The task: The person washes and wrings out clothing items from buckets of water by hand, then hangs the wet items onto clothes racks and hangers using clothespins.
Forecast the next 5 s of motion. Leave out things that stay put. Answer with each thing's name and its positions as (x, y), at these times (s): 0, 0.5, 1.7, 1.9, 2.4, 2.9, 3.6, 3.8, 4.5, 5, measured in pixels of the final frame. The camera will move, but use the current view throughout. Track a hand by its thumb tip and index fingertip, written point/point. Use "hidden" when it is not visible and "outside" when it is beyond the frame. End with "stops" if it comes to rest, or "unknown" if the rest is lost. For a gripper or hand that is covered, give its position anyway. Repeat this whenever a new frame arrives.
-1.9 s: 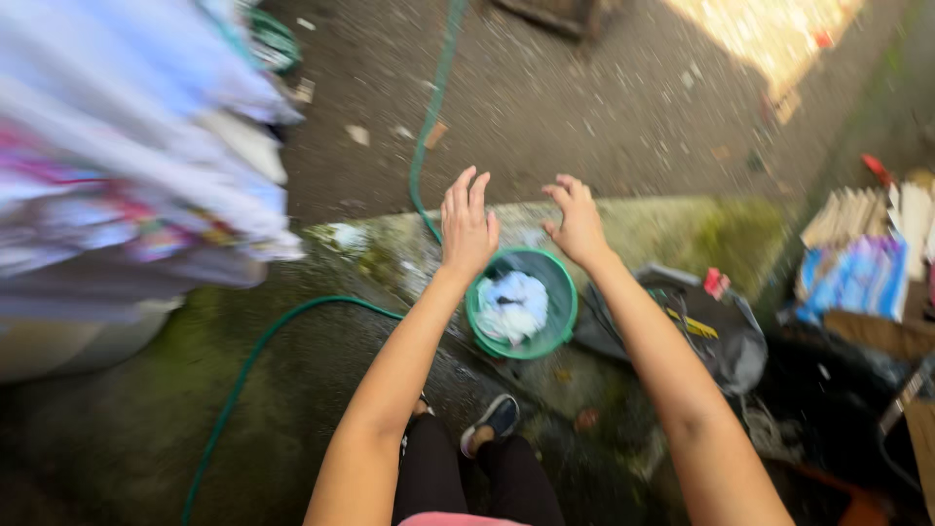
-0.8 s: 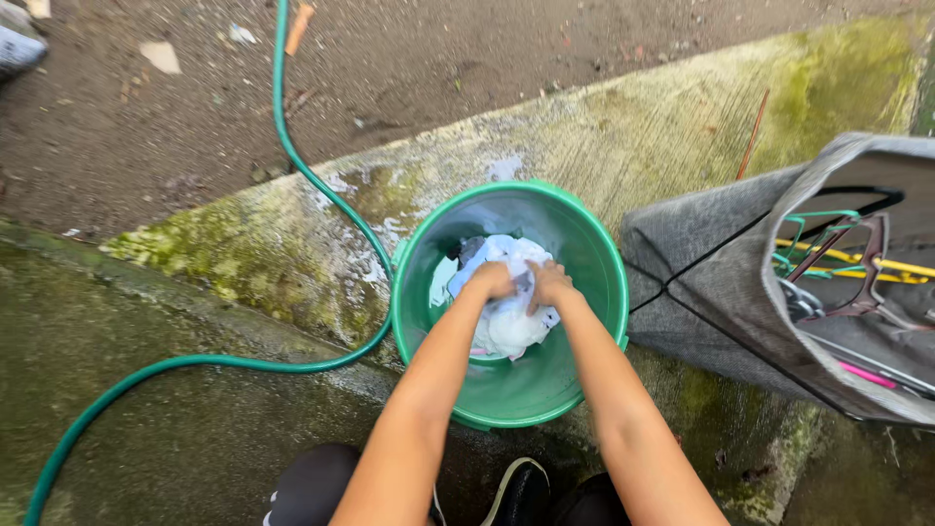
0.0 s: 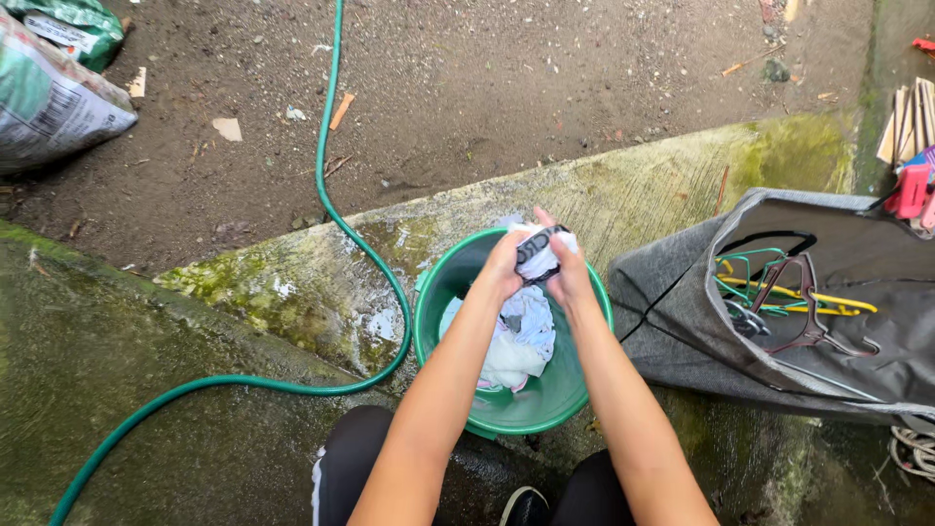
white briefs with gray waistband: (541, 253) (333, 122) hidden hidden hidden hidden hidden hidden hidden hidden
left hand: (526, 230)/(538, 229) (318, 102)/(305, 111) unknown
right hand: (550, 237)/(539, 214) (337, 90)/(337, 108) unknown

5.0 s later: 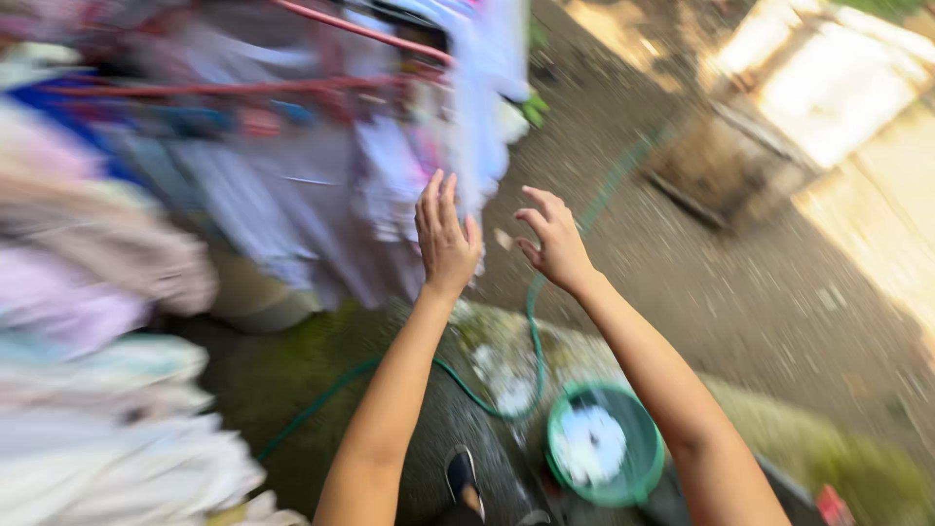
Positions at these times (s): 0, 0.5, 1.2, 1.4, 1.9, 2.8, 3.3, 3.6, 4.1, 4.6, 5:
white garment with pink patches: hidden hidden (599, 442) (601, 442) (612, 413) (599, 353) (617, 403) (615, 405) (609, 424) (640, 389) (632, 352)
left hand: (469, 217)/(450, 175) (595, 390)/(607, 369) (581, 439)/(582, 436) (571, 442)/(569, 440) (608, 415)/(619, 406) (598, 343)/(592, 345) (620, 406)/(624, 398) (617, 408)/(623, 402) (598, 426)/(614, 401) (641, 388)/(643, 376) (625, 348)/(626, 324)
right hand: (520, 245)/(519, 218) (624, 423)/(635, 403) (598, 459)/(616, 454) (601, 466)/(618, 452) (625, 410)/(621, 400) (611, 350)/(607, 344) (588, 456)/(599, 448) (599, 442)/(598, 440) (616, 426)/(622, 425) (670, 397)/(656, 382) (667, 342)/(638, 333)

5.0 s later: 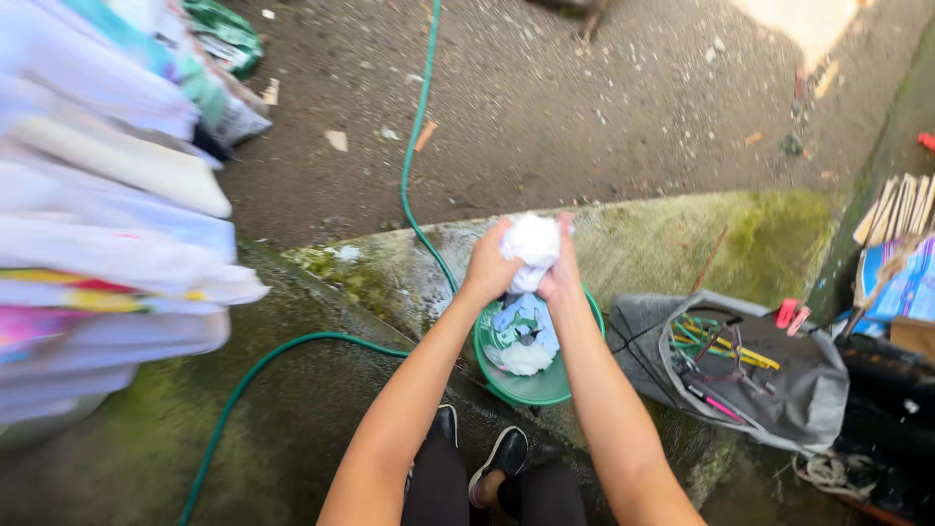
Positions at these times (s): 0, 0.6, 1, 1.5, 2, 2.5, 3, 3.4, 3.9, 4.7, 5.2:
white garment with pink patches: (530, 248) (400, 193) (410, 175) (377, 136) (359, 141) (261, 258) outside outside outside outside outside
left hand: (518, 249)/(508, 215) (356, 160)/(374, 155) (382, 140)/(387, 117) (452, 218)/(445, 201) (436, 204)/(440, 196) (183, 268)/(169, 245) outside/(7, 512) outside outside outside outside
right hand: (568, 214)/(529, 216) (421, 177)/(423, 155) (434, 143)/(415, 126) (340, 128)/(344, 128) (356, 144)/(351, 118) (263, 159)/(312, 197) outside outside unknown

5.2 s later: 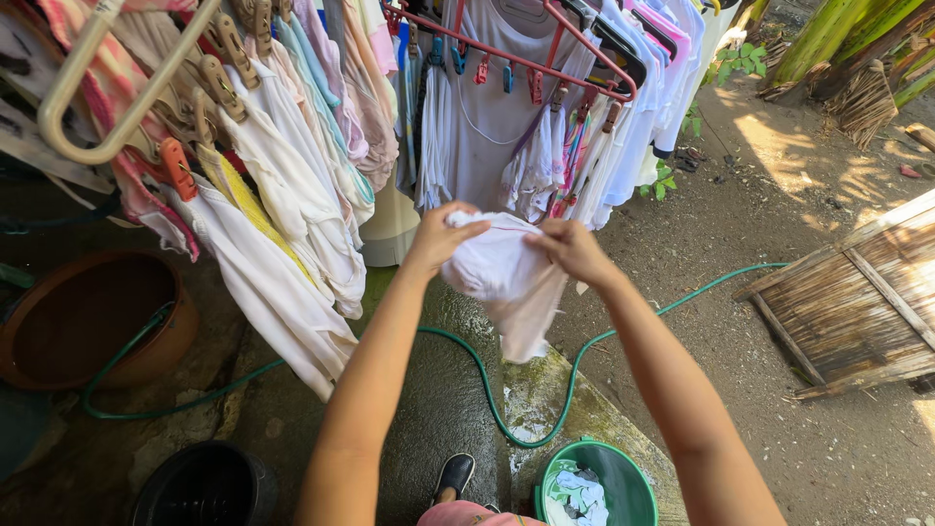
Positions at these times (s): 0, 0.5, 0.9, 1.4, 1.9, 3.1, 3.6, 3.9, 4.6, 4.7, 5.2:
white garment with pink patches: (505, 275) (526, 274) (493, 292) (509, 273) (524, 265) (571, 302) (524, 310) (520, 291) (511, 290) (517, 285) (523, 245)
left hand: (483, 222)/(475, 214) (460, 211)/(471, 217) (532, 209)/(536, 211) (453, 236)/(457, 233) (477, 271)/(485, 252) (505, 235)/(509, 239) (570, 244)/(575, 235) (546, 233)/(547, 224) (508, 263)/(496, 245) (514, 250)/(504, 233) (523, 198)/(521, 196)
right hand: (529, 243)/(531, 248) (544, 251)/(543, 243) (525, 256)/(527, 259) (569, 191)/(565, 201) (597, 178)/(596, 189) (684, 236)/(679, 238) (572, 226)/(579, 221) (546, 254)/(544, 236) (556, 236)/(556, 227) (562, 236)/(561, 227) (540, 182)/(533, 178)

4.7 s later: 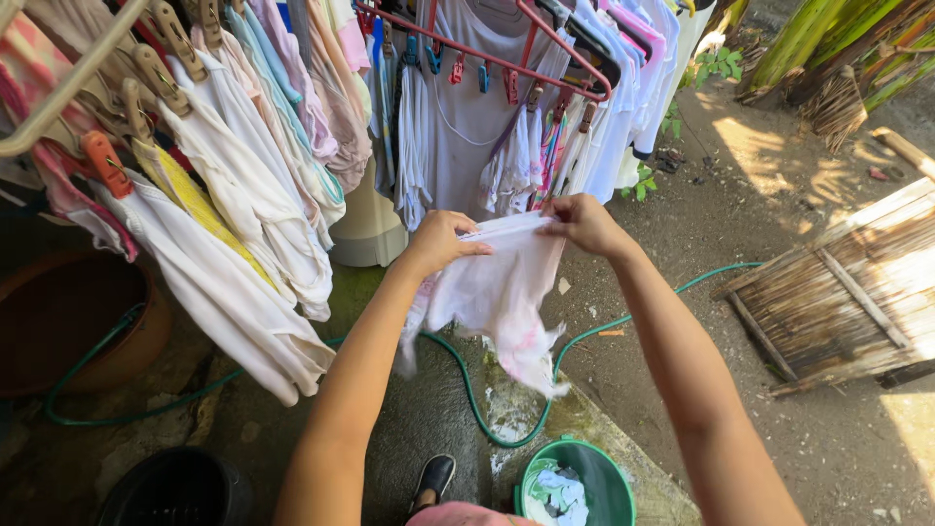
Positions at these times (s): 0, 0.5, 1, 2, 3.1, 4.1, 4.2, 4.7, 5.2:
white garment with pink patches: (494, 289) (500, 249) (470, 202) (444, 187) (431, 177) (428, 137) stops
red clip hanger: (485, 41) (485, 41) (476, 23) (491, 41) stops
left hand: (489, 253)/(480, 236) (499, 201)/(497, 199) (485, 143)/(495, 142) (448, 117)/(452, 121) (425, 100)/(430, 107) (513, 142)/(506, 108) (560, 196)/(564, 163) (613, 438)/(633, 425) (563, 495)/(578, 490)
right hand: (539, 239)/(539, 230) (517, 185)/(510, 180) (511, 115)/(513, 84) (434, 77)/(446, 43) (439, 78)/(449, 73) (557, 174)/(568, 133) (595, 230)/(614, 194) (616, 488)/(648, 474) outside

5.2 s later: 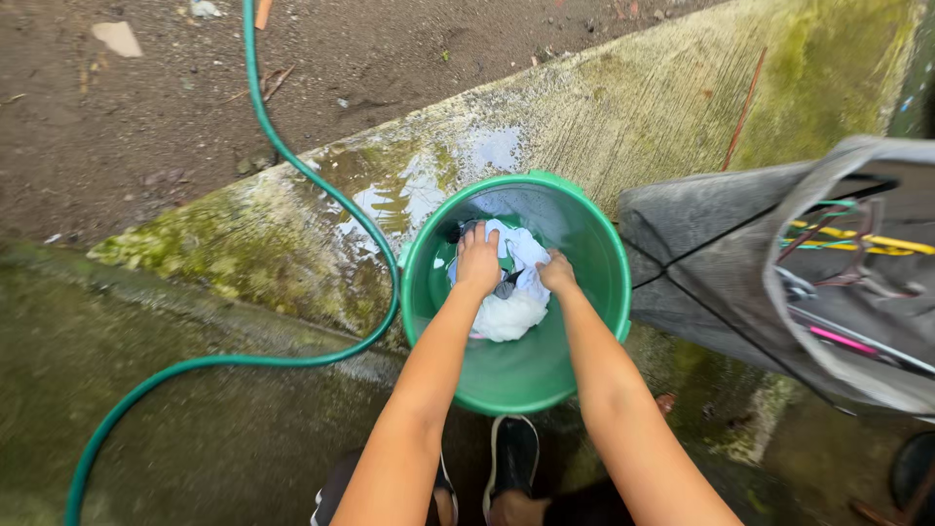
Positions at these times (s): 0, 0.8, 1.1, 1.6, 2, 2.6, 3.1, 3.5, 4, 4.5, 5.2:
small white underwear: (523, 256) (517, 216) (497, 173) (342, 163) (19, 46) hidden hidden hidden (113, 452) (161, 418) outside
small white sock: hidden hidden hidden hidden hidden outside (241, 386) (241, 386) (241, 386) (263, 356) outside
left hand: (491, 259)/(494, 232) (498, 181)/(513, 184) (485, 142)/(472, 133) (421, 222)/(405, 218) outside unknown
right hand: (530, 263)/(549, 242) (531, 205)/(522, 200) (509, 159)/(515, 144) (304, 158)/(291, 160) outside unknown

